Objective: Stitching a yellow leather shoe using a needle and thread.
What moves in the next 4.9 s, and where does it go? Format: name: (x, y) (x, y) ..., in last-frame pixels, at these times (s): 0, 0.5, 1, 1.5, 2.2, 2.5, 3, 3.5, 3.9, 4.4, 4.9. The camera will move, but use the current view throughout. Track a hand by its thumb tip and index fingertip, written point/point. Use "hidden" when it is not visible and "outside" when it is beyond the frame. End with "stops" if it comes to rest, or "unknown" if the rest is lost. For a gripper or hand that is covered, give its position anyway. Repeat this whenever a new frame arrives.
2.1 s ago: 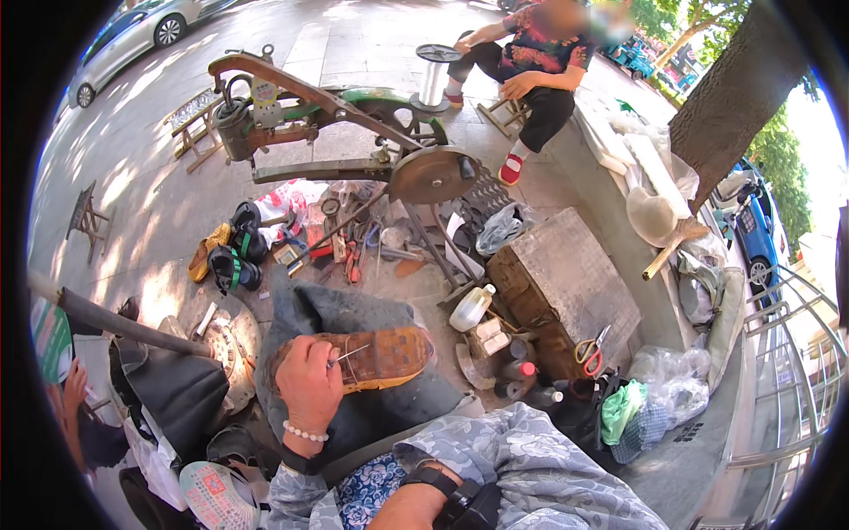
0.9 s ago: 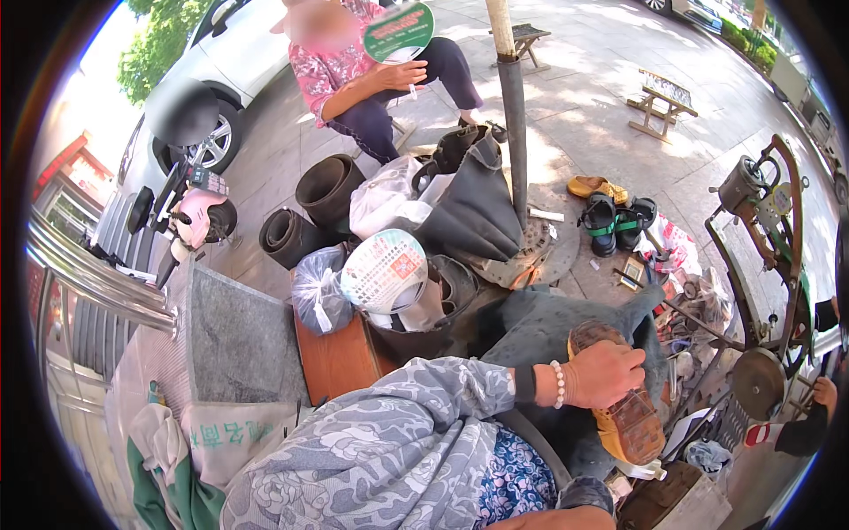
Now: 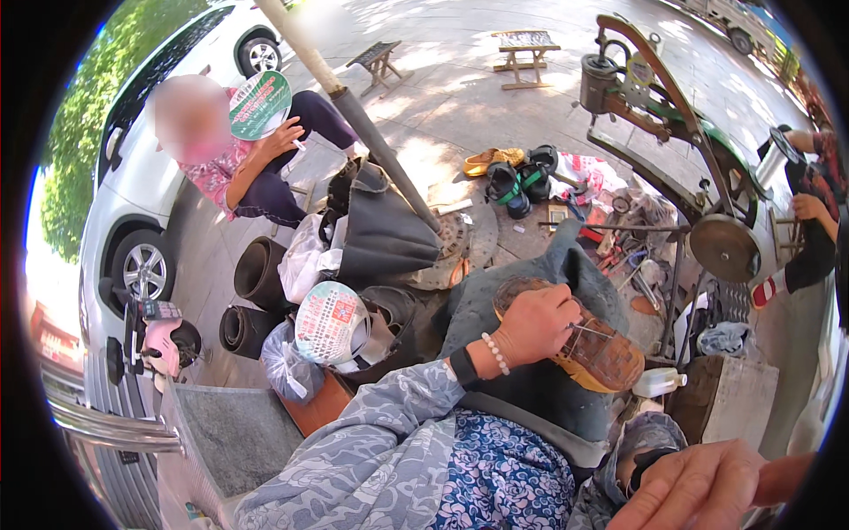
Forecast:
yellow leather shoe with brown sole: (584, 344) (585, 343) (582, 340) (568, 334) (553, 356) (568, 343) (569, 342) (581, 333) (561, 325) (569, 318) (582, 317)
stitching awl needle: (578, 327) (580, 326) (572, 322) (479, 290) (485, 331) (506, 328) (514, 334) (466, 324) (461, 350) (468, 343) (489, 308)
tan thread: (596, 351) (596, 351) (596, 351) (582, 340) (551, 374) (569, 348) (568, 342) (546, 341) (527, 343) (511, 364) (544, 344)
left hand: (571, 323)/(571, 316) (576, 322)/(577, 316) (569, 316)/(575, 309) (502, 299)/(507, 296) (511, 355)/(512, 340) (531, 358)/(534, 333) (537, 361)/(538, 355) (493, 349)/(490, 350) (487, 380)/(492, 379) (493, 368)/(494, 367) (520, 323)/(517, 322)

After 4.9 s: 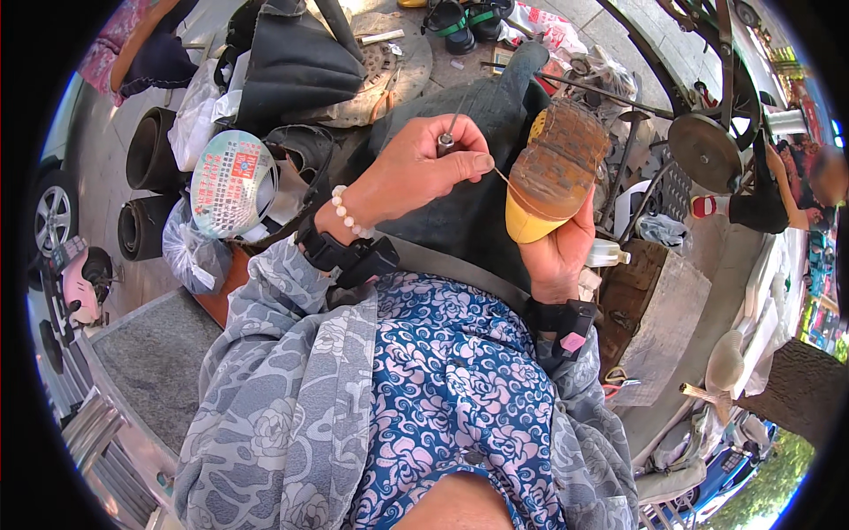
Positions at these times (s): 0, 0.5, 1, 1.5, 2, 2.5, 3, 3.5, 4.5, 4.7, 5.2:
yellow leather shoe with brown sole: (554, 166) (555, 167) (531, 164) (524, 171) (527, 176) stops
stitching awl needle: (446, 138) (474, 142) (321, 179) (359, 164) (452, 188) (462, 189) (476, 190) stops
tan thread: (515, 192) (515, 189) (435, 160) (440, 162) (432, 163) stops
left hand: (489, 161)/(483, 159) (516, 160)/(509, 163) (318, 149)/(331, 171) (384, 175)/(380, 157) (473, 217)/(466, 202) (475, 223)/(469, 204) (489, 227)/(482, 208) stops
right hand: (596, 185)/(562, 148) (594, 191)/(564, 155) (522, 197)/(523, 173) (500, 223)/(503, 190) (501, 227)/(501, 192) (500, 226)/(499, 198) (499, 219)/(500, 199) (506, 212)/(505, 193) stops

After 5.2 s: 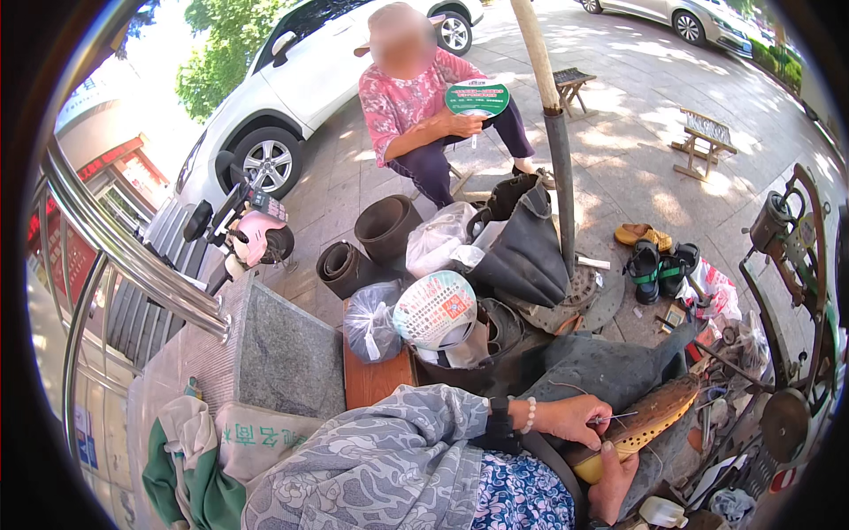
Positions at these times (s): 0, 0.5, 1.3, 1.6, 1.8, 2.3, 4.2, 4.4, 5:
stitching awl needle: (601, 420) (601, 419) (600, 417) (593, 401) (580, 423) (588, 428) (591, 423) (594, 425) (587, 426)
left hand: (595, 447)/(594, 434) (594, 447)/(595, 433) (594, 442)/(595, 430) (586, 413)/(605, 397) (560, 427)/(588, 416) (555, 438)/(587, 426) (558, 432)/(588, 422) (564, 431)/(593, 422) (557, 433)/(585, 425)
right hand: (609, 446)/(618, 433) (609, 444)/(617, 432) (602, 449)/(610, 434) (600, 445)/(614, 425) (600, 450)/(612, 429) (594, 445)/(608, 422) (591, 446)/(607, 421) unknown

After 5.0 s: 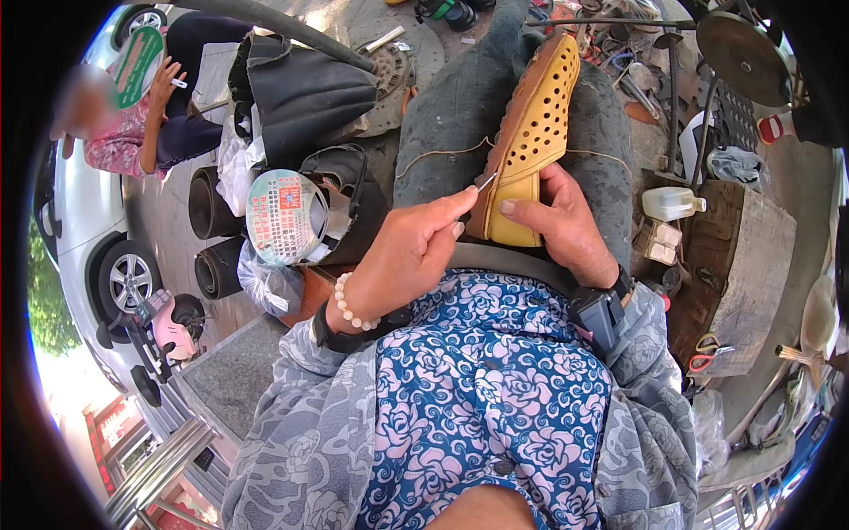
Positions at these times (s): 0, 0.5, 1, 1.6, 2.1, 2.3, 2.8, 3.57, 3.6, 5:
yellow leather shoe with brown sole: (531, 140) (532, 138) (528, 135) (527, 140) (532, 141) (535, 141) (547, 138) (543, 153) (543, 154) (535, 165)
stitching awl needle: (479, 188) (483, 183) (474, 178) (457, 191) (453, 171) (467, 172) (485, 192) (496, 219) (499, 221) (469, 173)
left hand: (453, 225)/(476, 188) (455, 227)/(473, 186) (454, 222)/(468, 181) (426, 236)/(449, 195) (477, 193)/(480, 170) (490, 191)/(490, 178) (494, 214)/(513, 191) (494, 237)/(517, 191) (498, 240)/(522, 194) (470, 185)/(489, 164)
right hand: (509, 204)/(501, 164) (508, 202)/(500, 162) (504, 199)/(500, 161) (510, 197)/(503, 159) (527, 199)/(516, 154) (526, 197)/(519, 156) (506, 201)/(525, 169) (542, 219)/(542, 175) (542, 218)/(542, 174) (529, 229)/(520, 184)

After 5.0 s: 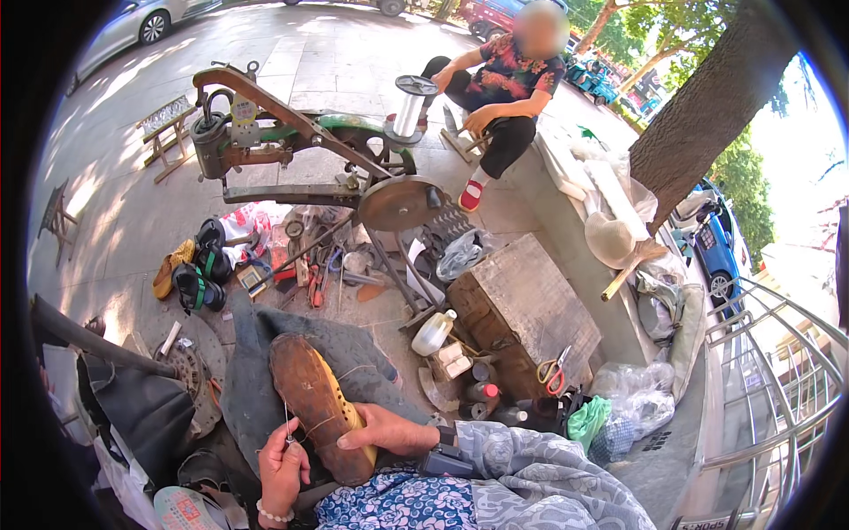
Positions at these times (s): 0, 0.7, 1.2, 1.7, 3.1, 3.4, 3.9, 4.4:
stitching awl needle: (289, 435) (278, 439) (293, 424) (332, 436) (307, 441) stops
left hand: (295, 442)/(296, 421) (287, 450)/(283, 423) (288, 453)/(284, 422) (317, 466)/(325, 439) (284, 471)/(299, 446) (284, 467)/(300, 444) (288, 467)/(302, 443) (284, 476)/(299, 453)
right hand: (343, 444)/(321, 421) (341, 449)/(328, 428) (349, 430)/(334, 406) (347, 439)/(335, 415) (341, 424)/(321, 412) (341, 422)/(320, 406) (342, 414)/(319, 402) (334, 424)/(313, 411)

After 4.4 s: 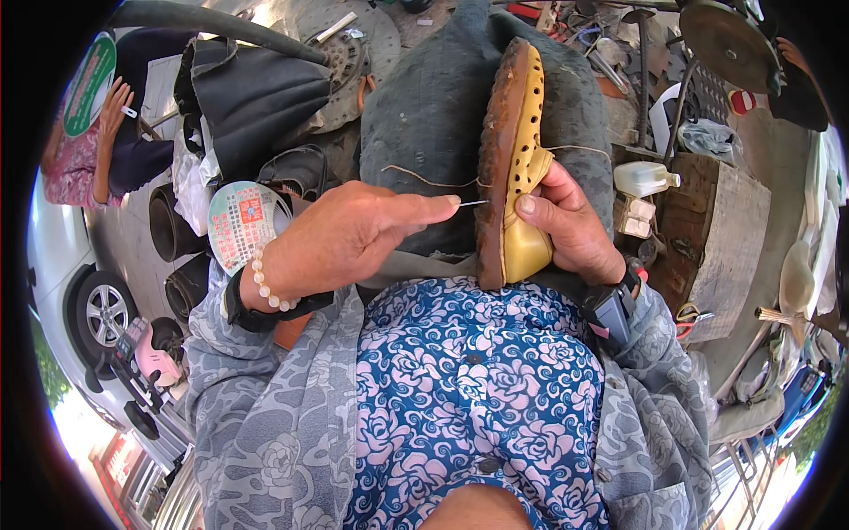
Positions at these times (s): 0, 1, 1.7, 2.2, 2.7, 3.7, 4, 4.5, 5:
yellow leather shoe with brown sole: (513, 164) (514, 167) (512, 165) (511, 165) (511, 160) (502, 164) (500, 171) (491, 160) (488, 167)
stitching awl needle: (464, 204) (457, 210) (462, 208) (467, 209) (469, 213) (456, 212) (452, 212) (445, 210) (435, 218)
left hand: (401, 226)/(446, 208) (392, 230)/(449, 206) (400, 227)/(449, 208) (405, 229)/(460, 211) (409, 234)/(461, 211) (404, 235)/(448, 209) (392, 234)/(441, 208) (418, 222)/(442, 208) (412, 236)/(434, 219)
right hand: (522, 201)/(502, 165) (513, 212)/(489, 184) (504, 208)/(487, 186) (504, 214)/(486, 184) (497, 220)/(479, 189) (510, 232)/(484, 192) (507, 221)/(478, 180) (469, 223)/(447, 192) (474, 234)/(448, 194)

